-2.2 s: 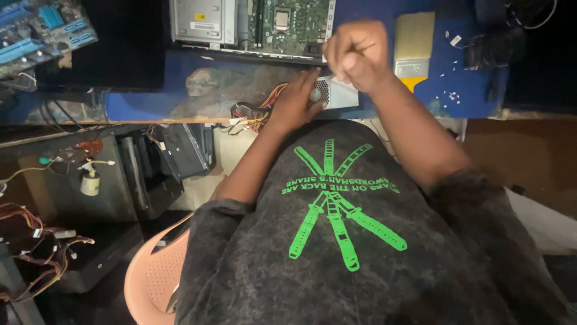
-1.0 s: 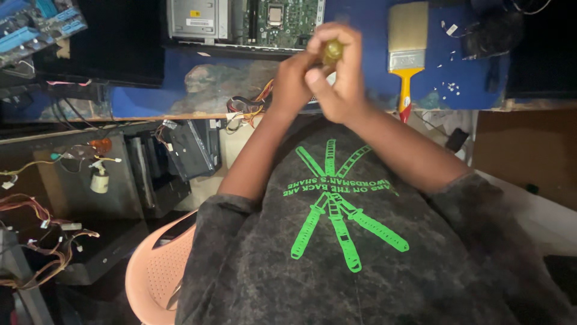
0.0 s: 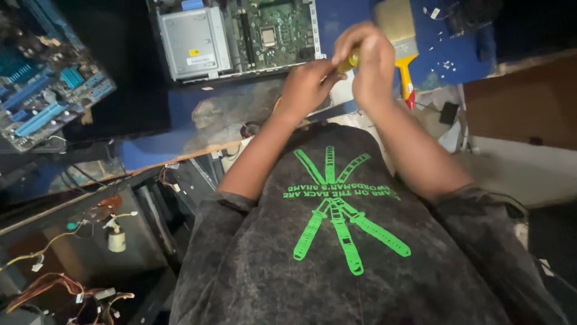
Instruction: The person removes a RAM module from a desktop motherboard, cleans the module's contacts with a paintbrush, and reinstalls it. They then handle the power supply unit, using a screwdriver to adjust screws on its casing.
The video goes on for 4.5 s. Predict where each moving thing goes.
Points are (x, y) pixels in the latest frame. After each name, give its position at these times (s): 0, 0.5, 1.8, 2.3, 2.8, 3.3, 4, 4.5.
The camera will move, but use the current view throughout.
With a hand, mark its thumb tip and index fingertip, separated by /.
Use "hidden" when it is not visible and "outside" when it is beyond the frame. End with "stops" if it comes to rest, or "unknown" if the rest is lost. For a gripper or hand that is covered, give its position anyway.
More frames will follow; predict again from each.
yellow-handled screwdriver: (349, 62) (354, 67) (349, 60) (347, 61) (344, 70) (351, 71) (286, 76) (285, 66)
left hand: (341, 78)/(338, 69) (338, 81)/(340, 73) (343, 78)/(336, 68) (337, 77)/(334, 66) (332, 82)/(334, 72) (332, 84)/(337, 78) (316, 81)/(310, 76) (305, 90)/(300, 82)
right hand: (367, 43)/(349, 55) (372, 57)/(353, 63) (356, 75)/(360, 52) (366, 47)/(356, 44) (359, 56)/(343, 66) (379, 57)/(345, 79) (349, 81)/(348, 78) (332, 95)/(334, 82)

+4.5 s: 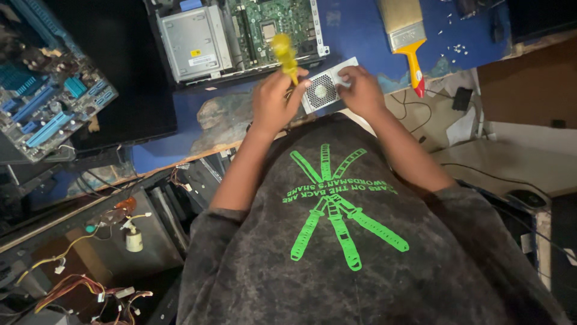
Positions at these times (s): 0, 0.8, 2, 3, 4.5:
yellow-handled screwdriver: (288, 61) (372, 85) (316, 61) (322, 44) (321, 46)
silver power supply unit with cables: (330, 86) (317, 79) (315, 88) (322, 86) (323, 83)
left hand: (309, 85)/(304, 77) (329, 106)/(330, 97) (302, 79)/(301, 68) (321, 104)/(299, 73) (323, 102)/(300, 70)
right hand: (338, 88)/(340, 74) (370, 90)/(379, 72) (311, 76)/(306, 53) (330, 37)/(316, 36) (332, 28)/(322, 57)

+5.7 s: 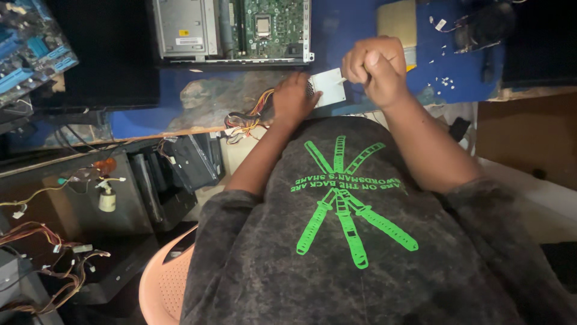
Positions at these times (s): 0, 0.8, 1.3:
yellow-handled screwdriver: (352, 76) (342, 64) (323, 55)
left hand: (321, 94)/(308, 77) (317, 94)/(316, 79) (314, 77)/(313, 70)
right hand: (375, 54)/(366, 79) (366, 54)/(338, 75) (334, 42)/(316, 60)

